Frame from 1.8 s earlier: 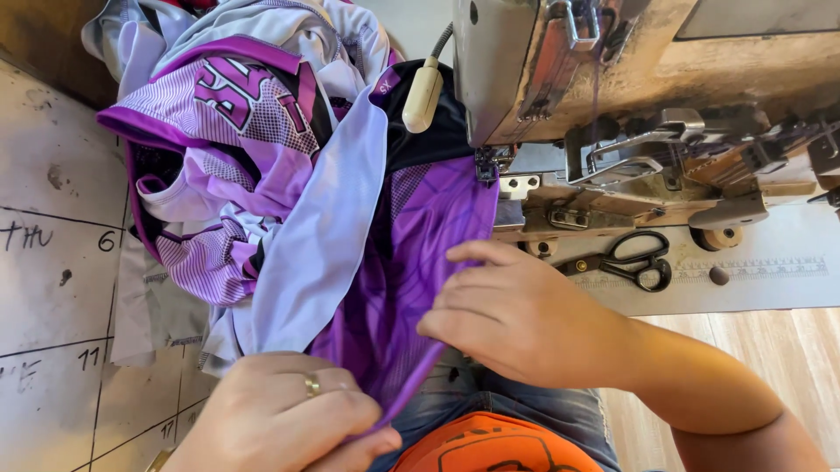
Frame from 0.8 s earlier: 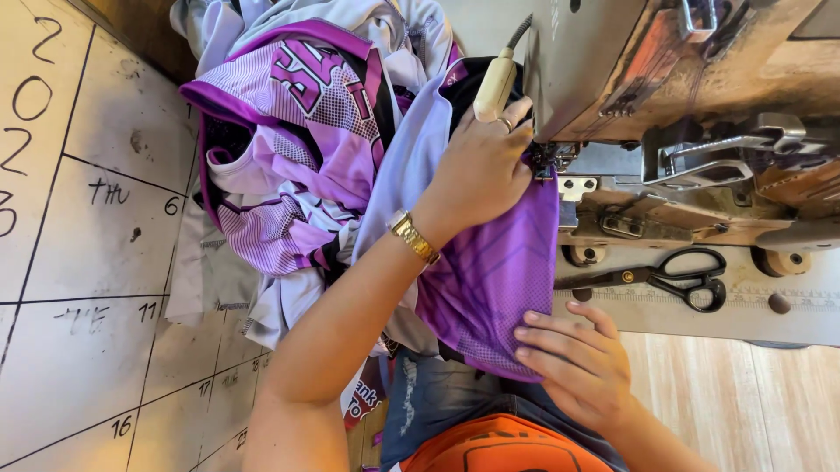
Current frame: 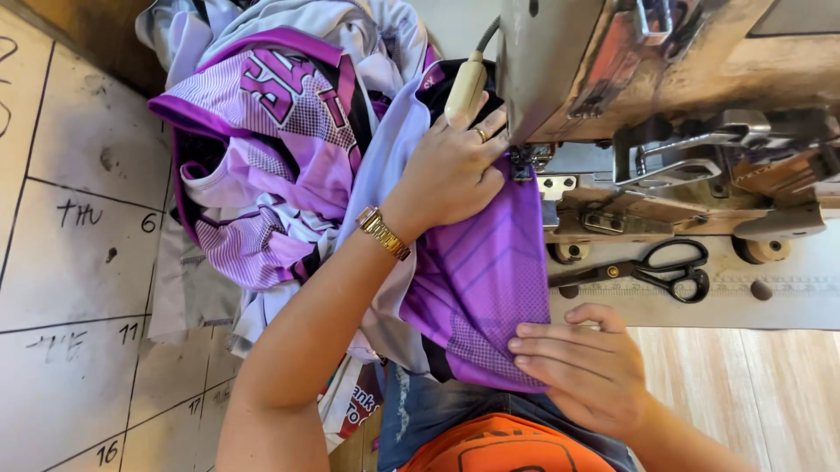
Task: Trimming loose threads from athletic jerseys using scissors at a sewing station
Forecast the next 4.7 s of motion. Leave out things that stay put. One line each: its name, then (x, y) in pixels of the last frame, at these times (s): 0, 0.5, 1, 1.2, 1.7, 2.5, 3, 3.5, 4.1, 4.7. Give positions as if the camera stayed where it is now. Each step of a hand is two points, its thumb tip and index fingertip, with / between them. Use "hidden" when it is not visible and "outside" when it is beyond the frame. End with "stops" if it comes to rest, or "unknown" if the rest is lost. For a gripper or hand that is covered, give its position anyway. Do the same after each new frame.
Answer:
purple, black and white athletic jersey: (374, 210) (375, 199) (362, 190) (354, 181) (350, 176) (345, 222) (343, 246) (339, 254) (374, 211) (373, 196)
left hand: (496, 167)/(504, 147) (491, 150)/(502, 132) (495, 123)/(498, 116) (510, 123)/(510, 74) (506, 104)/(507, 50) (142, 383)/(137, 363) unknown
right hand: (547, 373)/(516, 365) (534, 346)/(509, 342) (525, 311)/(502, 305) (527, 286)/(506, 283) (543, 243)/(510, 245) (503, 244)/(494, 245) (483, 252)/(470, 249) (444, 308)/(427, 300) (544, 363)/(514, 352) (528, 321)/(509, 311)

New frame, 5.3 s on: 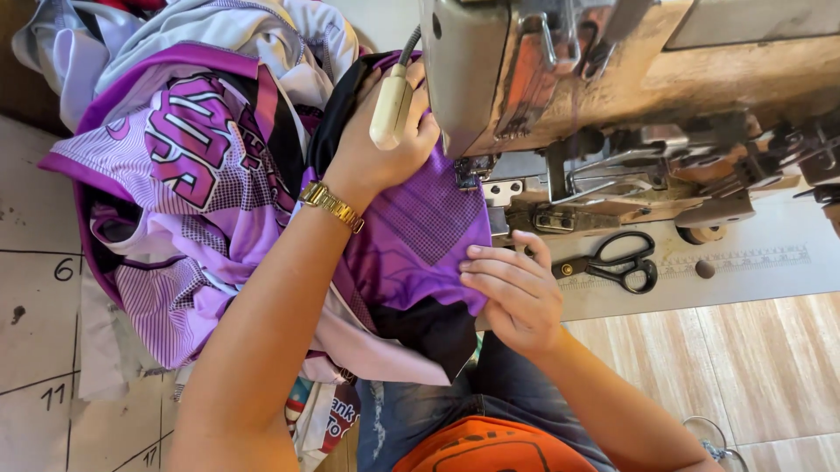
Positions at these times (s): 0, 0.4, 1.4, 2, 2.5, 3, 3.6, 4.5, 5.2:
purple, black and white athletic jersey: (295, 216) (286, 212) (298, 236) (287, 286) (286, 309) (312, 295) (295, 311) (311, 256) (301, 225)
left hand: (426, 107)/(422, 99) (422, 102)/(434, 74) (406, 368)/(393, 370) outside outside outside outside (412, 463)/(447, 424) (439, 159)/(423, 167)
right hand: (490, 278)/(461, 281) (483, 254)/(454, 261) (489, 242)/(462, 249) (455, 274)/(438, 269) (435, 381)/(416, 369) (463, 380)/(431, 355) (479, 408)/(433, 369) (519, 408)/(476, 388) (506, 346)/(474, 343)

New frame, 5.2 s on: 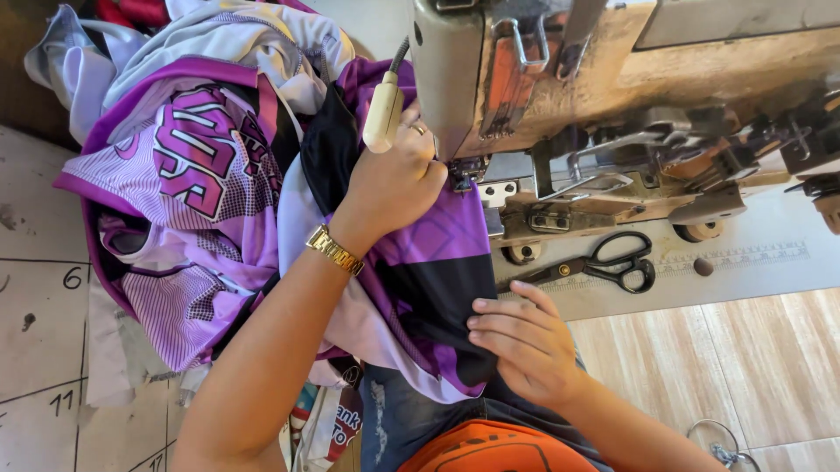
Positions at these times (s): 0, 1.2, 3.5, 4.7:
purple, black and white athletic jersey: (302, 229) (288, 209) (301, 283) (302, 237)
left hand: (435, 164)/(420, 172) (411, 102)/(417, 99) unknown
right hand: (502, 344)/(471, 342) (491, 257)/(457, 260) (460, 371)/(431, 356) (495, 321)/(468, 314)

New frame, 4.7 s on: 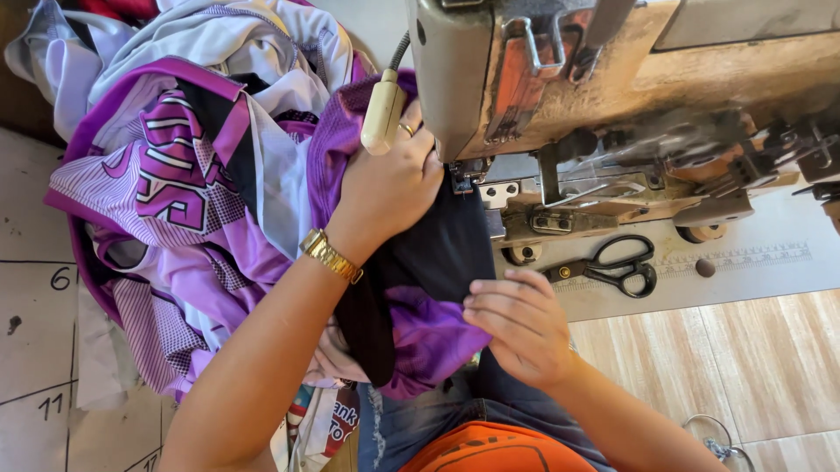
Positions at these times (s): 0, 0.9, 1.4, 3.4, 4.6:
purple, black and white athletic jersey: (289, 236) (280, 226) (270, 219) (307, 276) (291, 240)
left hand: (433, 155)/(422, 156) (444, 129)/(437, 69) (428, 110)/(428, 40) (447, 323)/(446, 320) (430, 147)/(439, 118)
right hand: (490, 324)/(462, 316) (488, 261)/(455, 264) (475, 227)/(456, 234) (479, 412)/(453, 397) (492, 335)/(463, 332)

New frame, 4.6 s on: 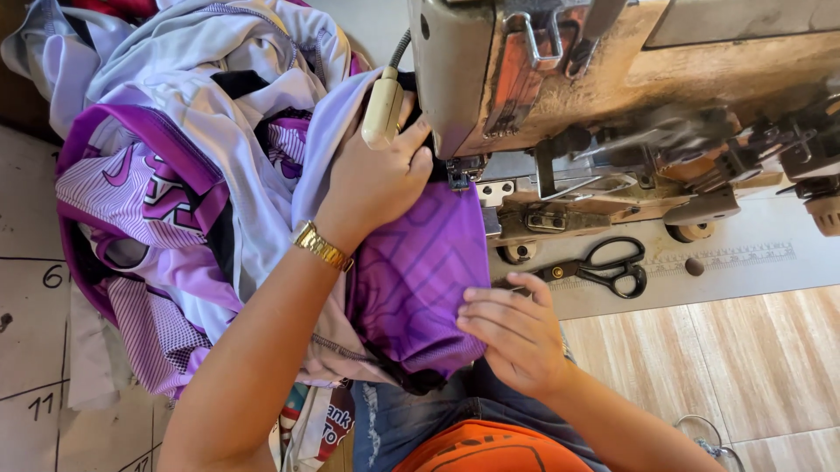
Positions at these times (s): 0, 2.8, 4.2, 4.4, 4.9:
purple, black and white athletic jersey: (289, 236) (278, 304) (282, 222) (280, 219) (280, 215)
left hand: (426, 146)/(435, 118) outside (429, 133)/(434, 87) (437, 137)/(439, 81) (436, 108)/(437, 60)
right hand: (487, 330)/(458, 328) (441, 402)/(414, 380) (473, 323)/(454, 316) (469, 322)/(453, 314) (476, 274)/(453, 275)

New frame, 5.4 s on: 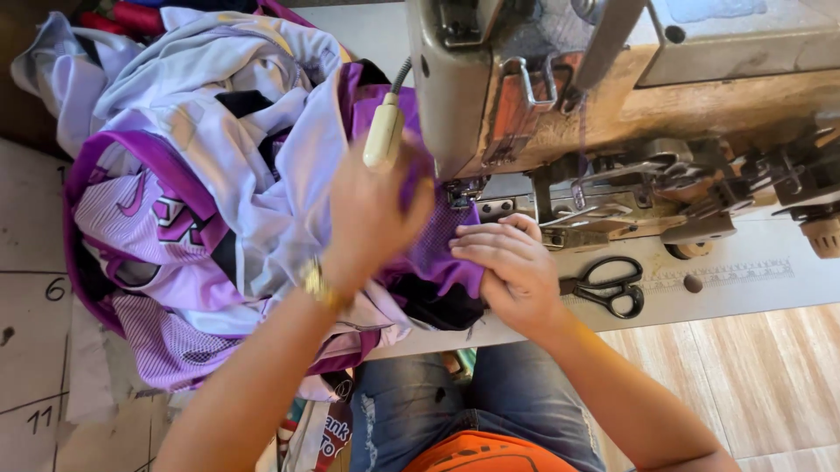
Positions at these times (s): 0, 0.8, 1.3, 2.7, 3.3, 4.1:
purple, black and white athletic jersey: (282, 236) (275, 317) (308, 282) (279, 234) (262, 220) (296, 255)
left hand: (423, 179)/(418, 169) outside (437, 212)/(430, 165) (426, 140)/(419, 127) (420, 116)/(416, 71) (472, 436)/(442, 412)
right hand: (470, 257)/(450, 253) (431, 408)/(410, 403) (502, 470)/(472, 458) (482, 363)/(459, 350) (475, 305)/(456, 298) (484, 336)/(446, 320)

